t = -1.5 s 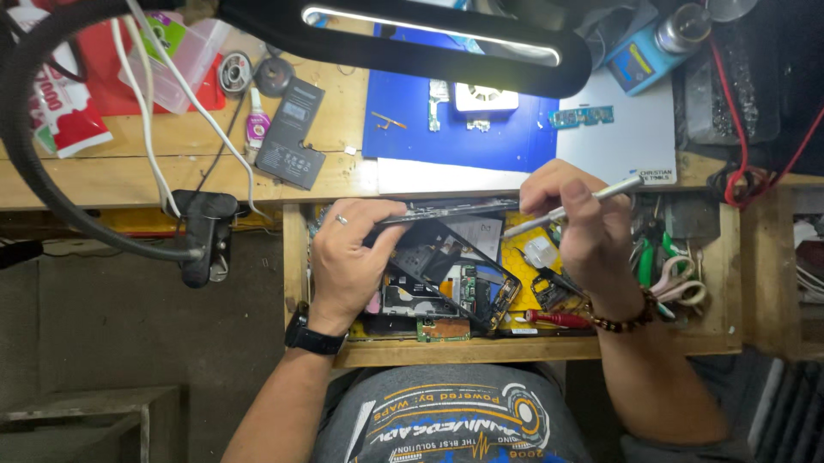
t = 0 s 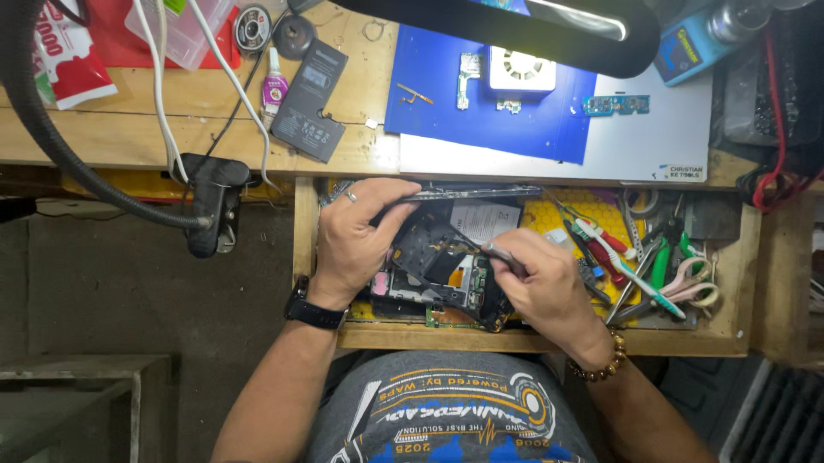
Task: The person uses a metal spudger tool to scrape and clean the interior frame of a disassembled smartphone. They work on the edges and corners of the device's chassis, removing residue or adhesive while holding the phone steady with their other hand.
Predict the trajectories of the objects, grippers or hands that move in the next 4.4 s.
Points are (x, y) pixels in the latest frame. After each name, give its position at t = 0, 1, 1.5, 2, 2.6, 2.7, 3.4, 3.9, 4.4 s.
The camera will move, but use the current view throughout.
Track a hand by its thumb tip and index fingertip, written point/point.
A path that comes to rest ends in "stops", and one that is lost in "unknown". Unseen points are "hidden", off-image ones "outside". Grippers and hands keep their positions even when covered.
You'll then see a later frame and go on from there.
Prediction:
smartphone chassis frame: (457, 194) (458, 199) (458, 200) (458, 200) (457, 204) (457, 203) (456, 212) (455, 209) (457, 206)
silver metal spudger tool: (496, 255) (549, 189) (543, 196) (538, 196) (543, 194) (546, 193) (534, 198) stops
left hand: (409, 205)/(411, 189) (431, 210)/(424, 175) (432, 211)/(432, 178) (434, 212)/(433, 176) (434, 215)/(435, 182) (433, 218)/(436, 183) (430, 228)/(436, 185) (434, 228)/(437, 183) (436, 223)/(437, 182)
right hand: (497, 261)/(493, 249) (521, 199)/(523, 185) (521, 207)/(529, 192) (519, 205)/(531, 185) (522, 206)/(540, 182) (523, 204)/(541, 182) (512, 212)/(525, 194) stops

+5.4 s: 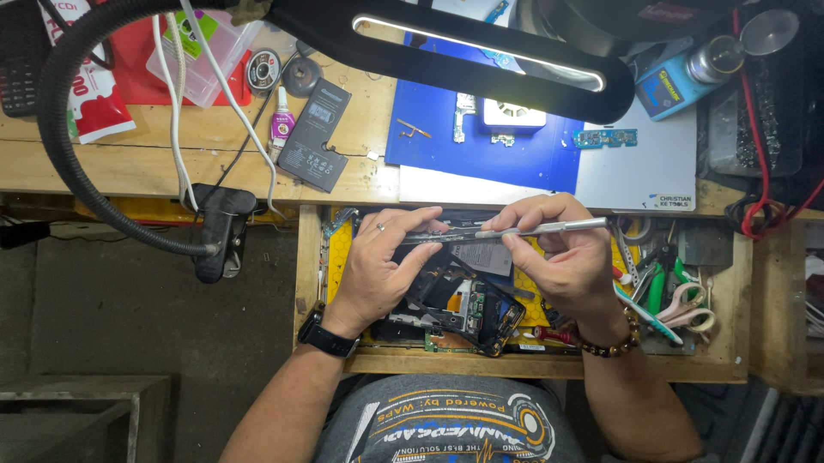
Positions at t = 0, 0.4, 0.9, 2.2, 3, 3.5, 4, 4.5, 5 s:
silver metal spudger tool: (530, 229) (533, 223) (531, 217) (531, 215) (531, 237) (526, 261) stops
left hand: (436, 248)/(438, 212) (436, 245)/(444, 222) (437, 245)/(447, 233) (439, 248)/(449, 235) (438, 259)/(441, 229) (438, 267)/(446, 240) stops
right hand: (509, 240)/(521, 226) (512, 235)/(523, 219) (513, 228)/(522, 212) (515, 223)/(517, 213) (516, 246)/(521, 239) (514, 274)/(508, 262) stops

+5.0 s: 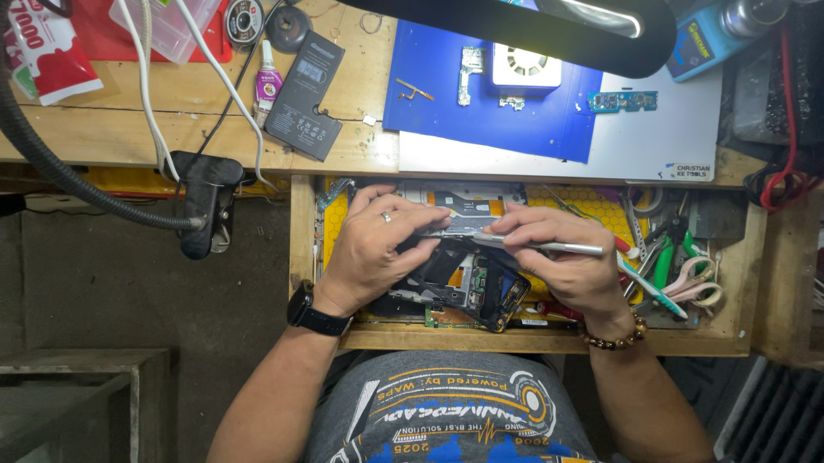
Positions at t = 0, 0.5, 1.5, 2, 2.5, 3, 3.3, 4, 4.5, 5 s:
smartphone chassis frame: (460, 215) (460, 216) (462, 218) (465, 221) (457, 245) (449, 249) (427, 253) (469, 204) (472, 204) (462, 207)
silver metal spudger tool: (528, 243) (531, 240) (530, 220) (521, 242) (527, 293) (512, 358) (463, 379) (778, 254) outside outside
left hand: (435, 242)/(445, 214) (438, 242)/(442, 211) (437, 242)/(444, 209) (436, 243)/(440, 192) (442, 268)/(437, 199) (430, 302)/(424, 275) (427, 287)/(435, 271) (448, 207)/(464, 172) (452, 212)/(463, 194) (449, 214)/(450, 197)
right hand: (512, 253)/(509, 242) (516, 252)/(508, 237) (510, 230)/(502, 220) (508, 257)/(514, 222) (505, 269)/(511, 251) (491, 316)/(502, 298) (435, 354)/(451, 319) (767, 231)/(728, 225) outside (811, 46)/outside

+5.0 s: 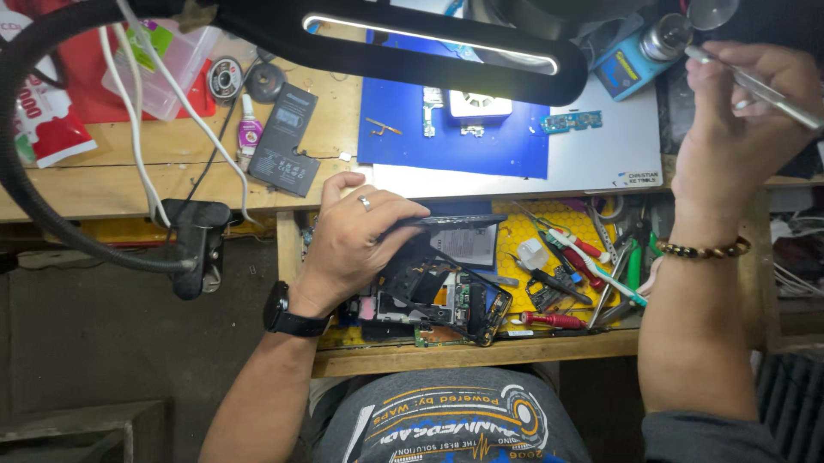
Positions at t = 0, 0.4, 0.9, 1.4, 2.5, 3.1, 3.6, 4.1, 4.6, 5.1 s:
smartphone chassis frame: (431, 223) (438, 219) (437, 220) (434, 223) (443, 226) (444, 227) (446, 230) stops
silver metal spudger tool: (753, 87) (763, 92) (775, 97) (553, 229) (535, 241) (536, 241) (526, 251) (519, 258) (525, 255) (525, 254)
left hand: (421, 230)/(419, 215) (423, 228)/(425, 217) (424, 230)/(426, 216) (423, 230)/(424, 218) (428, 224)/(429, 216) (428, 222)/(429, 213) (430, 223)/(431, 208) stops
right hand: (704, 60)/(727, 57) (716, 62)/(737, 69) (738, 77)/(757, 76) (522, 229)/(529, 219) (498, 236)/(504, 228) (497, 236)/(505, 226) (491, 238)/(498, 230) stops

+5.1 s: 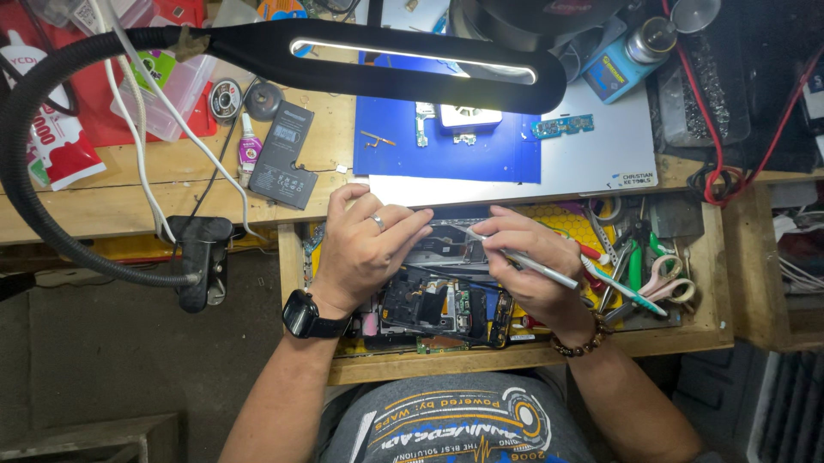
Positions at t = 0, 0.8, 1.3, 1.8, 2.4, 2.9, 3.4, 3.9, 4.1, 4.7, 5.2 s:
silver metal spudger tool: (520, 258) (519, 257) (519, 257) (519, 257) (504, 279) (495, 289) stops
left hand: (424, 231)/(428, 216) (425, 232)/(428, 216) (425, 232)/(429, 217) (425, 232)/(428, 216) (425, 239)/(423, 226) stops
right hand: (487, 250)/(490, 240) (486, 248)/(488, 239) (484, 247)/(486, 238) (485, 248)/(486, 239) (477, 269)/(480, 258) (469, 283)/(471, 266) (465, 280)/(462, 267) stops

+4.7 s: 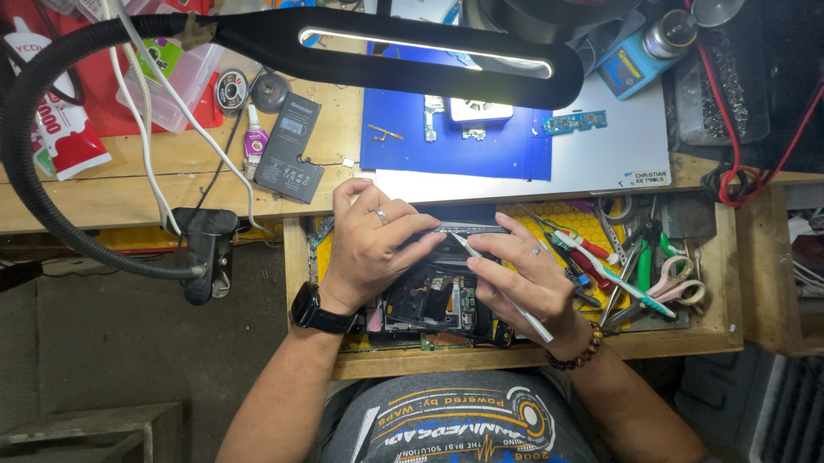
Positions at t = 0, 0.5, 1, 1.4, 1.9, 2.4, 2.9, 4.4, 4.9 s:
smartphone chassis frame: (449, 238) (448, 238) (441, 231) (445, 221) (462, 243) (442, 244) (436, 244) stops
silver metal spudger tool: (501, 286) (499, 287) (544, 260) (623, 238) (521, 261) (480, 242) (528, 250) (530, 292) (531, 291)
left hand: (439, 235)/(432, 226) (439, 235)/(432, 226) (439, 233)/(429, 226) (428, 222)/(422, 212) (430, 256)/(431, 246) (458, 283)/(438, 211) (442, 276)/(386, 196) (451, 284)/(389, 206) (452, 283)/(389, 208)
right hand: (474, 274)/(473, 260) (471, 278)/(473, 259) (515, 249)/(517, 230) (598, 230)/(591, 208) (475, 269)/(496, 226) (465, 244)/(444, 217) (508, 253)/(488, 217) (495, 285)/(489, 275) (494, 284)/(488, 274)

